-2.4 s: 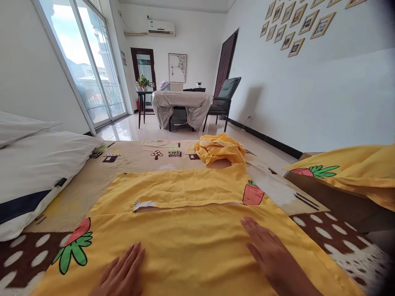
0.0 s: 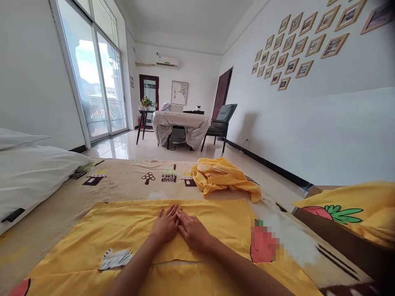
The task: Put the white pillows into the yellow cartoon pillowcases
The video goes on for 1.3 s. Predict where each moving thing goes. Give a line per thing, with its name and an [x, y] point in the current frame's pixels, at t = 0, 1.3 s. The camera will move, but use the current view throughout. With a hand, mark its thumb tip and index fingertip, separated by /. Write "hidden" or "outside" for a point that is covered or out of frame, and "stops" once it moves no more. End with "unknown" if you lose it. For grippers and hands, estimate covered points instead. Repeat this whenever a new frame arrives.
left hand: [180, 219]/[182, 210] [142, 227]/[142, 214]
right hand: [179, 226]/[175, 213] [190, 222]/[190, 211]

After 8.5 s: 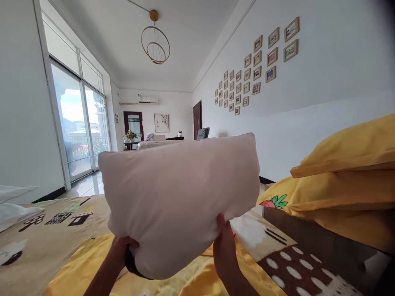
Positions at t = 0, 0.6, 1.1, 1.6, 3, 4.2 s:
white pillow with dark stripe: [182, 201] [193, 223] [183, 216] [200, 210] [189, 202] [203, 210]
left hand: [136, 243]/[134, 237] [154, 262]/[161, 244] [151, 241]/[147, 222] [137, 243]/[142, 242] [149, 248]/[146, 240] [140, 260]/[142, 263]
right hand: [220, 213]/[215, 206] [171, 198]/[174, 181] [146, 199]/[157, 193] [149, 277]/[143, 251] [159, 242]/[149, 215] [160, 253]/[149, 243]

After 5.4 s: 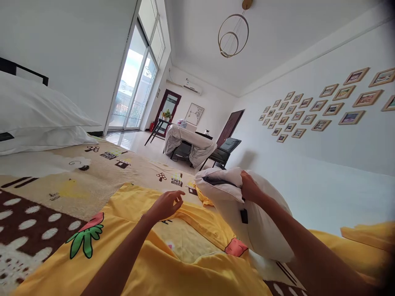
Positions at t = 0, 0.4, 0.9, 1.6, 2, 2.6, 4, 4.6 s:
yellow cartoon pillowcase: [164, 259] [164, 259] [164, 259] [164, 259] [164, 259] [164, 259] [164, 259] [156, 268]
white pillow with dark stripe: [246, 225] [250, 232] [246, 235] [247, 235] [244, 234] [245, 233] [252, 231] [256, 233]
left hand: [181, 201]/[185, 196] [200, 216]/[200, 203] [195, 221]/[190, 224] [188, 215]/[188, 209] [185, 223]/[178, 212] [195, 212]/[191, 209] [201, 214]/[199, 212] [160, 223]/[165, 213]

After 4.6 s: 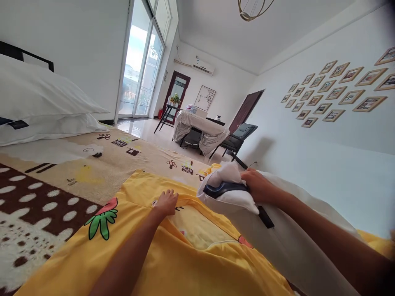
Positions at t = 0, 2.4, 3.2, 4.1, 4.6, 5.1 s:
yellow cartoon pillowcase: [170, 251] [150, 222] [186, 257] [187, 249] [161, 234] [171, 235]
white pillow with dark stripe: [284, 230] [267, 232] [291, 245] [276, 241] [269, 239] [265, 228]
left hand: [172, 210]/[177, 200] [198, 256]/[194, 246] [205, 212]/[198, 221] [237, 237]/[235, 241] [224, 262]/[216, 257] [211, 215]/[209, 209]
right hand: [239, 191]/[242, 191] [196, 197]/[194, 193] [206, 236]/[200, 210] unknown

